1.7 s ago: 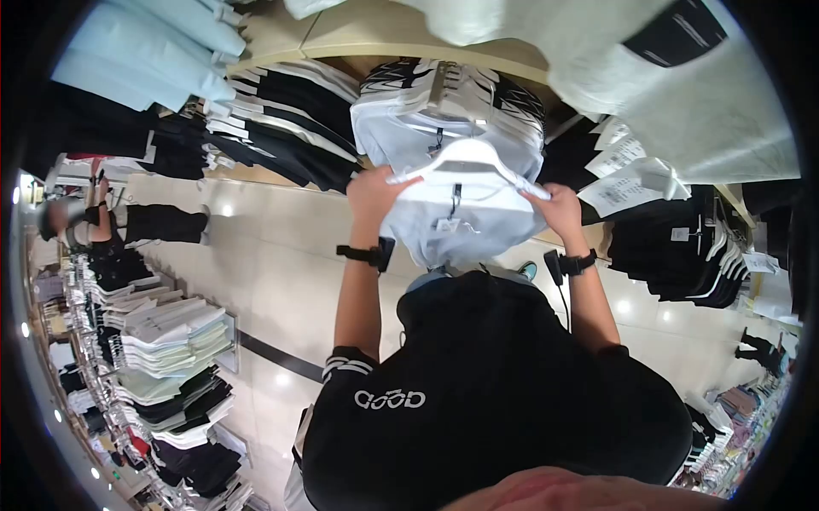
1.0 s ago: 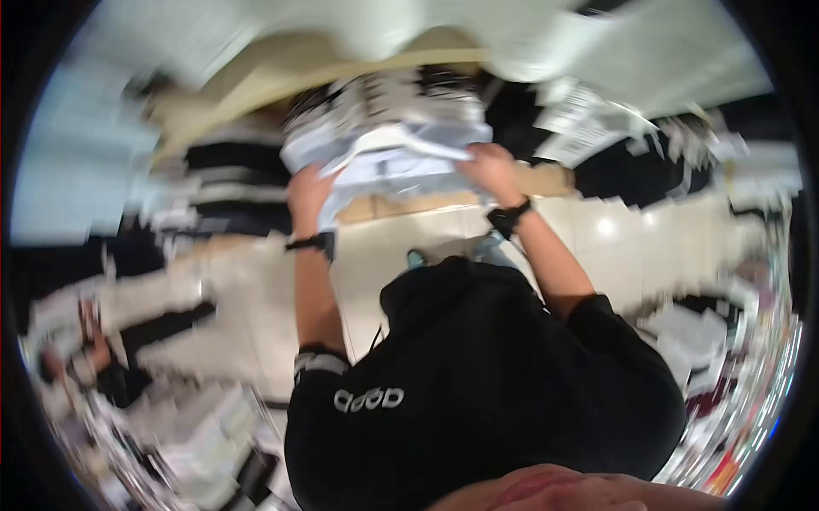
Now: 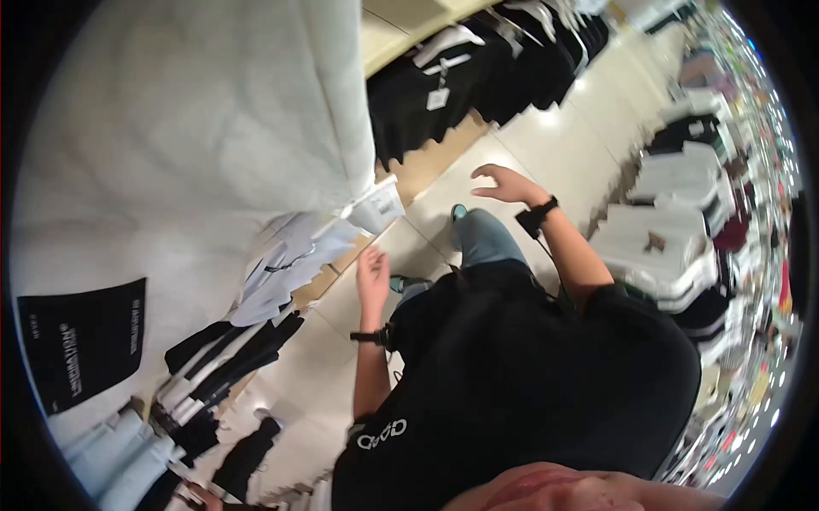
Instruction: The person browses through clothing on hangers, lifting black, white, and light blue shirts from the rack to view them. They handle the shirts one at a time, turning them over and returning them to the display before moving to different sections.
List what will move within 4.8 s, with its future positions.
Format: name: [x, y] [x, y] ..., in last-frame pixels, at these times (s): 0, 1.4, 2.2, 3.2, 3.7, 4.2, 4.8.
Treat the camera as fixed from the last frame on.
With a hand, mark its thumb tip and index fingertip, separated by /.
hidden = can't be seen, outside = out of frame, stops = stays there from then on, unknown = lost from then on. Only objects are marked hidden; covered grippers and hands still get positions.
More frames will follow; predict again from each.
black T-shirt on a white hanger: [429, 96] [410, 255] [317, 246] [289, 266] stops
second black T-shirt on a white hanger: [522, 70] [522, 70] [522, 70] [522, 70] [506, 53] [544, 97] [562, 193]
left hand: [384, 255]/[374, 248] [371, 291]/[355, 312] [262, 294]/[248, 303] [511, 136]/[504, 130] [510, 10]/outside [539, 82]/[536, 73] [570, 227]/[569, 241]
right hand: [474, 190]/[473, 172] [424, 214]/[434, 193] [322, 241]/[317, 203] [576, 142]/[577, 139] [563, 57]/[570, 51] [600, 102]/[603, 95] [596, 148]/[592, 137]

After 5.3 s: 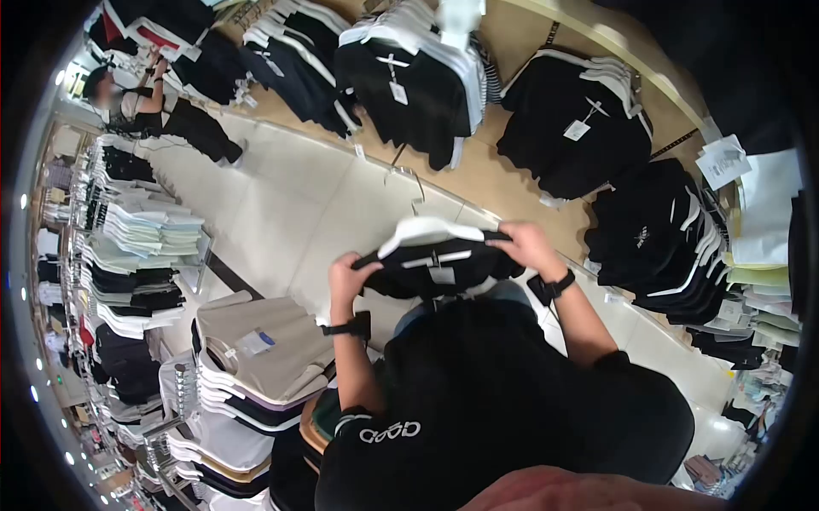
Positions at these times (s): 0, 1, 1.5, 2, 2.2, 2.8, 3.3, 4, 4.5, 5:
second black T-shirt on a white hanger: [438, 268] [393, 107] [390, 92] stops
navy T-shirt on a white hanger: [292, 87] [292, 87] [292, 87] [292, 87] [292, 87] [292, 87] [291, 77] [286, 102] [322, 172] [360, 156]
left hand: [381, 263]/[362, 263] [343, 76]/[337, 70] [331, 106]/[325, 95] [282, 145]/[283, 146] [260, 126]/[261, 127] [246, 55]/[240, 45] [251, 49]/[249, 43] [244, 85]/[241, 82] [273, 121]/[271, 113] [313, 100]/[311, 94]
right hand: [494, 243]/[506, 238] [451, 97]/[458, 86] [428, 124]/[451, 116] [364, 151]/[378, 149] [350, 134]/[364, 133] [266, 64]/[275, 56] [281, 53]/[286, 48] [278, 86]/[288, 81] [325, 165]/[329, 167] [378, 145]/[384, 157]

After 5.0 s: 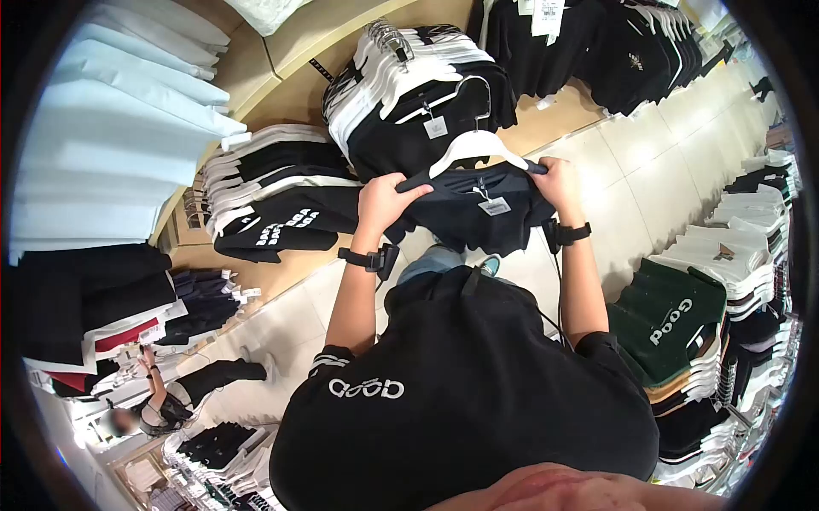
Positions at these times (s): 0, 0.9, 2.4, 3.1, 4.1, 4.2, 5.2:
navy T-shirt on a white hanger: [473, 204] [438, 134] [383, 148] stops
black T-shirt with white lettering: [284, 227] [284, 227] [284, 227] [274, 237] [297, 257] [299, 253] [281, 234]
left hand: [429, 192]/[405, 193] [395, 134]/[378, 139] [291, 277]/[287, 276] [240, 247]/[224, 239] [234, 251]/[230, 262] [239, 249]/[236, 258] [242, 242]/[219, 221]
right hand: [528, 169]/[540, 173] [490, 102]/[488, 92] [344, 229]/[346, 222] [279, 226]/[288, 213] [279, 217]/[285, 207] [279, 221]/[286, 210] [275, 216]/[268, 181]

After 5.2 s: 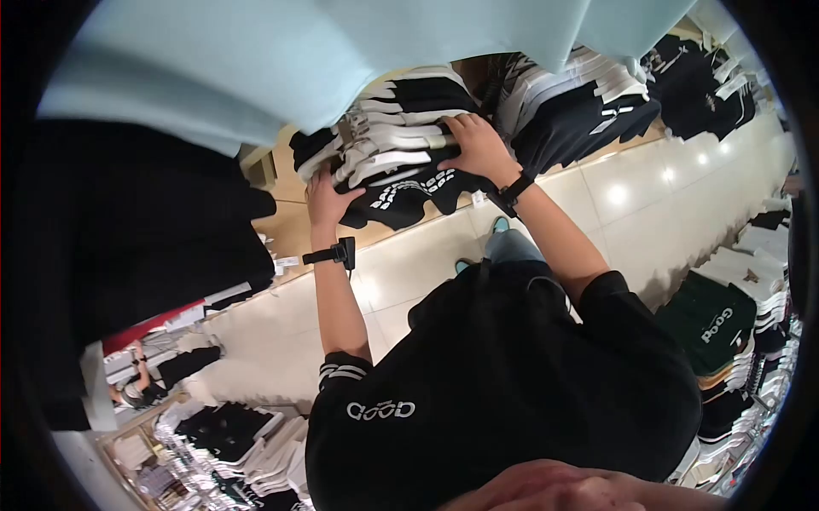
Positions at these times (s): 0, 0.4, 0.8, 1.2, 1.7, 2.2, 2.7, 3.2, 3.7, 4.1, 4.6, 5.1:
black T-shirt with white lettering: [403, 192] [415, 195] [421, 187] [425, 187] [410, 203] [408, 202] [392, 196] [396, 207] [410, 191] [405, 188] [399, 202] [412, 197]
bunch of cream and dark shirts on hangers: [397, 143] [397, 143] [397, 143] [397, 143] [397, 143] [403, 179] [421, 124] [421, 124] [421, 124] [420, 131] [435, 136] [422, 129]
left hand: [364, 194]/[326, 160] [359, 198]/[333, 171] [355, 201]/[325, 172] [364, 204]/[327, 179] [360, 204]/[320, 177] [360, 201]/[330, 172] [350, 195]/[331, 188] [356, 212]/[336, 209] [360, 197]/[324, 175] [360, 197]/[332, 175] [357, 209]/[330, 186] [360, 208]/[337, 184]
right hand: [443, 166]/[446, 119] [445, 161]/[448, 119] [434, 148]/[440, 111] [459, 186]/[451, 130] [457, 177]/[453, 127] [460, 194]/[461, 150] [458, 184]/[457, 168] [453, 199]/[459, 186] [459, 162]/[462, 136] [452, 174]/[461, 119] [460, 187]/[465, 153] [454, 164]/[448, 119]

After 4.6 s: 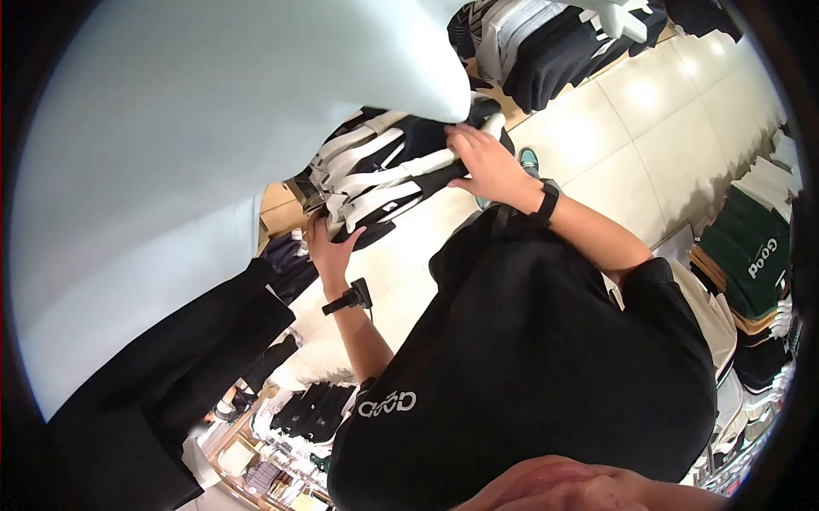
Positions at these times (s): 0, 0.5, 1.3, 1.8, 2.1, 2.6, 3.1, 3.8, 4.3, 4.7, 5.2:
black T-shirt with white lettering: [397, 211] [408, 202] [438, 231] [496, 213] [536, 227] [571, 260] [572, 301] [584, 280] [520, 217] [445, 178] [412, 161]
bunch of cream and dark shirts on hangers: [397, 166] [378, 166] [385, 223] [451, 222] [532, 251] [619, 338] [577, 386] [481, 384] [393, 371] [391, 380] [411, 387]
left hand: [359, 227]/[324, 214] [361, 227]/[330, 210] [385, 255]/[361, 233] [430, 232]/[422, 198] [474, 244]/[471, 203] [544, 329]/[545, 283] [537, 374]/[539, 339] [449, 363]/[436, 338] [419, 372]/[409, 362] [413, 388]/[403, 386] [412, 383]/[399, 379]
right hand: [456, 184]/[449, 144] [441, 161]/[416, 113] [469, 181]/[446, 161] [545, 210]/[537, 180] [595, 223]/[601, 193] [634, 270]/[639, 248] [626, 289]/[611, 287] [647, 292]/[646, 289] [597, 204]/[594, 190] [474, 132]/[471, 116] [419, 119]/[410, 106]

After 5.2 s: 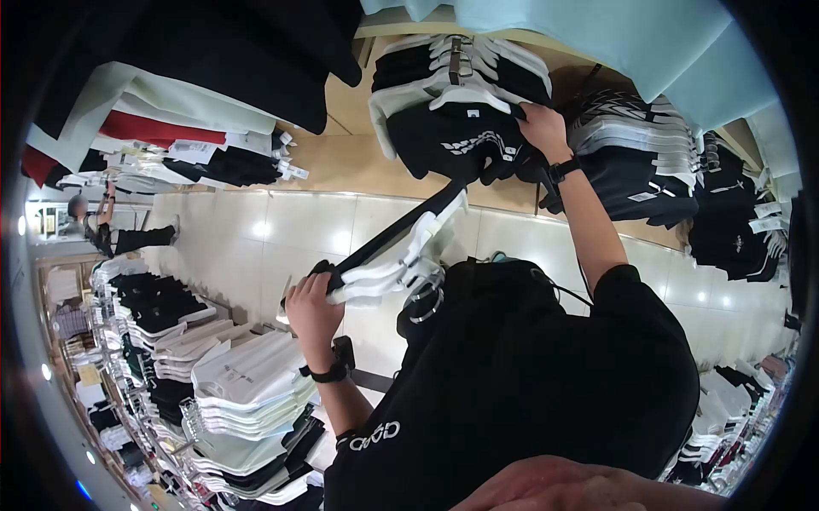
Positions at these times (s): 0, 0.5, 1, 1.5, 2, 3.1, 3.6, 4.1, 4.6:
bunch of cream and dark shirts on hangers: [397, 249] [452, 247] [506, 276] [518, 306] [576, 331] [689, 342] [735, 293] [751, 231] [740, 218]
left hand: [335, 291]/[329, 276] [403, 283]/[388, 268] [443, 304]/[433, 297] [481, 303]/[469, 284] [550, 331]/[539, 302] [684, 322]/[689, 308] [735, 268]/[732, 253] [748, 216]/[743, 201] [738, 212]/[731, 199]
right hand: [519, 118]/[521, 107] [511, 227]/[504, 198] [574, 268]/[583, 263] [594, 317]/[593, 298] [633, 334]/[640, 318] [690, 368]/[696, 365] [742, 322]/[745, 320] [759, 246]/[760, 243] [747, 223]/[751, 212]

